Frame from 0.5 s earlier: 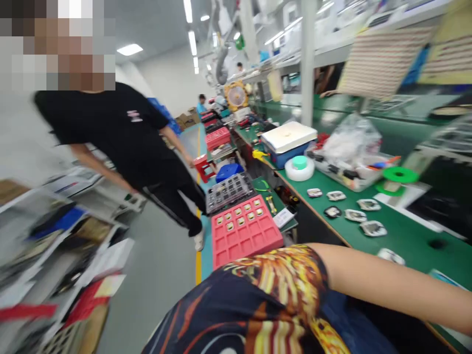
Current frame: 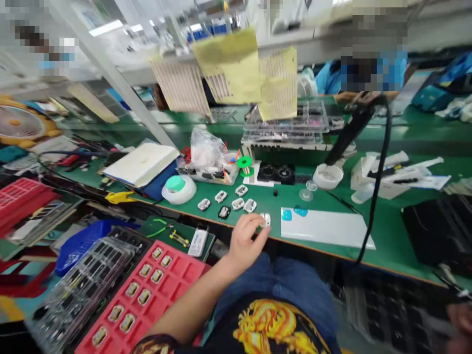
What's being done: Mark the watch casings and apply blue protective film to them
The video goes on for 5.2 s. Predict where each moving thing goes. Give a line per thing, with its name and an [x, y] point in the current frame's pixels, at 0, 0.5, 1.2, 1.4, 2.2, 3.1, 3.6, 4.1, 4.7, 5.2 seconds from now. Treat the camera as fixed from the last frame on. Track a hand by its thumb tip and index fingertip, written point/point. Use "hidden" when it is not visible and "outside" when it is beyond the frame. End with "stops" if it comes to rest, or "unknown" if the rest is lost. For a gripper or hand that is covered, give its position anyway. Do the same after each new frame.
black marker pen: hidden outside [299, 228] [286, 220] [278, 219] stops
white watch casing: [265, 220] [266, 218] [271, 221] [273, 224] [273, 226] [272, 226] [270, 225] [269, 223] stops
left hand: [266, 224]/[266, 222] [266, 226]/[265, 214] [264, 223]/[258, 226] stops

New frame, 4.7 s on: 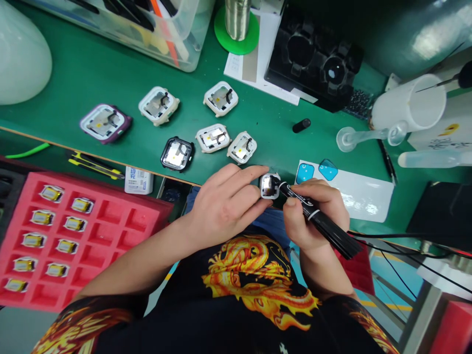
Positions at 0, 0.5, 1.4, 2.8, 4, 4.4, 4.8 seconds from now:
black marker pen: [316, 215] [316, 216] [315, 216] [338, 213] [320, 221] [314, 218] [309, 217]
white watch casing: [270, 186] [270, 186] [270, 186] [281, 161] stops
white watch casing: [242, 148] [242, 148] [242, 148] [247, 151] [264, 187] stops
left hand: [268, 200]/[258, 202] [267, 199]/[257, 202] [267, 199]/[257, 203] [237, 166]/[236, 173] [263, 199]/[239, 207] [264, 198]/[238, 207] [265, 199]/[243, 203]
right hand: [285, 197]/[293, 189] [285, 197]/[292, 190] [285, 198]/[293, 192] [310, 195]/[317, 184] [286, 201]/[294, 192] [282, 200]/[288, 192] [278, 199]/[285, 191]

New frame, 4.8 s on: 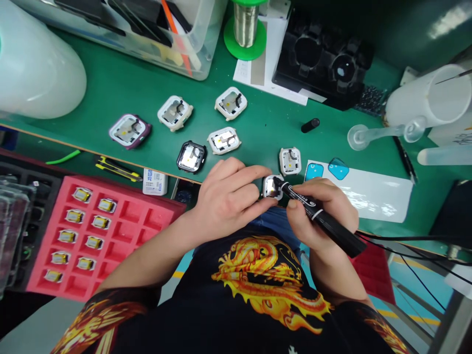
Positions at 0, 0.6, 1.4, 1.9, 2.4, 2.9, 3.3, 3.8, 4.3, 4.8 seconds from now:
black marker pen: [320, 216] [320, 217] [318, 216] [318, 217] [319, 217] [318, 217] [319, 217] [319, 218] [320, 217] [347, 214]
right hand: [287, 199]/[294, 191] [287, 199]/[294, 190] [286, 200]/[294, 189] [287, 201]/[293, 191] [288, 200]/[295, 189] [287, 200]/[294, 191] [287, 200]/[293, 191] [288, 200]/[294, 192] [288, 200]/[295, 191] [309, 197]/[317, 187]

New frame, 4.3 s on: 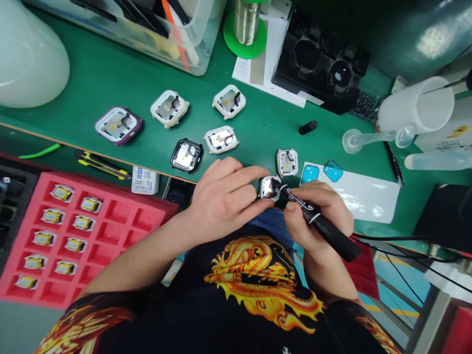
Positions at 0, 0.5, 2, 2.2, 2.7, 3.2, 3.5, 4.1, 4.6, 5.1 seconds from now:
black marker pen: [316, 219] [343, 217] [344, 217] [343, 217] [320, 224] [287, 212] [282, 210] [282, 209] [281, 209] [278, 210]
white watch casing: [269, 188] [270, 188] [277, 166] stops
white watch casing: [221, 140] [221, 140] [239, 178] [242, 182] [246, 181] stops
left hand: [271, 200]/[252, 203] [272, 201]/[249, 205] [252, 192]/[247, 170] [245, 202]/[255, 177] [246, 197]/[234, 202] [246, 193]/[227, 204] stops
right hand: [286, 201]/[293, 193] [306, 199]/[314, 190] [313, 196]/[322, 189] [312, 197]/[322, 188] [283, 203]/[293, 190] [259, 196]/[263, 184] [256, 193]/[258, 184] [257, 195]/[259, 183] [256, 194]/[257, 184] [254, 194]/[255, 186]

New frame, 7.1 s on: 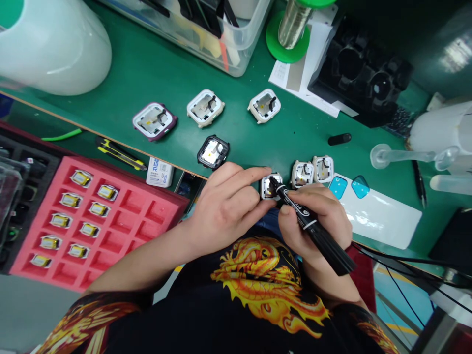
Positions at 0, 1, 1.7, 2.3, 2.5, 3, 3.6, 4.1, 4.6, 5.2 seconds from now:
black marker pen: [310, 224] [310, 225] [311, 225] [312, 224] [313, 225] [313, 225] hidden hidden [356, 244] [355, 242]
white watch casing: [271, 186] [271, 186] [271, 186] [271, 186] [271, 186] [271, 186] [271, 187] [282, 178] [292, 167] [292, 167]
white watch casing: [264, 105] [264, 105] [264, 105] [264, 105] [264, 105] [264, 105] [264, 105] [264, 105] [272, 103] [263, 148]
left hand: [270, 200]/[253, 211] [271, 201]/[253, 211] [271, 200]/[253, 210] [270, 201]/[255, 209] [270, 200]/[255, 210] [270, 200]/[255, 210] [269, 203]/[253, 212] [278, 195]/[267, 202] [267, 142]/[292, 133] [260, 154]/[274, 144]

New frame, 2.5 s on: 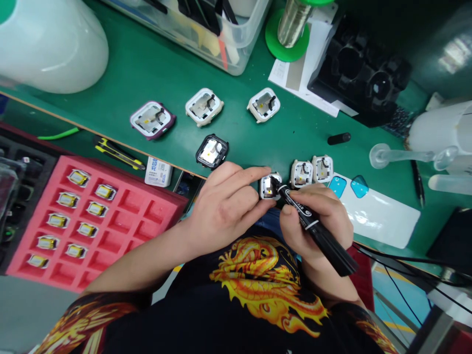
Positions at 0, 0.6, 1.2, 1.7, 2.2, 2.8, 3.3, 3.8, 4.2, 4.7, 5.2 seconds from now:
black marker pen: [312, 224] [312, 224] hidden hidden [355, 244] [354, 242] [351, 240] [350, 244] [317, 229] [307, 220] [300, 218]
white watch casing: [271, 186] [270, 186] [270, 186] [282, 178] [291, 166] stops
white watch casing: [264, 104] [264, 104] [264, 104] [264, 104] [272, 102] [262, 147] [259, 152] [257, 186] [259, 181] stops
left hand: [269, 200]/[254, 209] [270, 200]/[254, 209] [269, 203]/[252, 211] [277, 194]/[267, 201] [266, 141]/[291, 132] [259, 153]/[273, 143] [264, 168]/[277, 159] [262, 202]/[270, 187] [261, 200]/[244, 206] stops

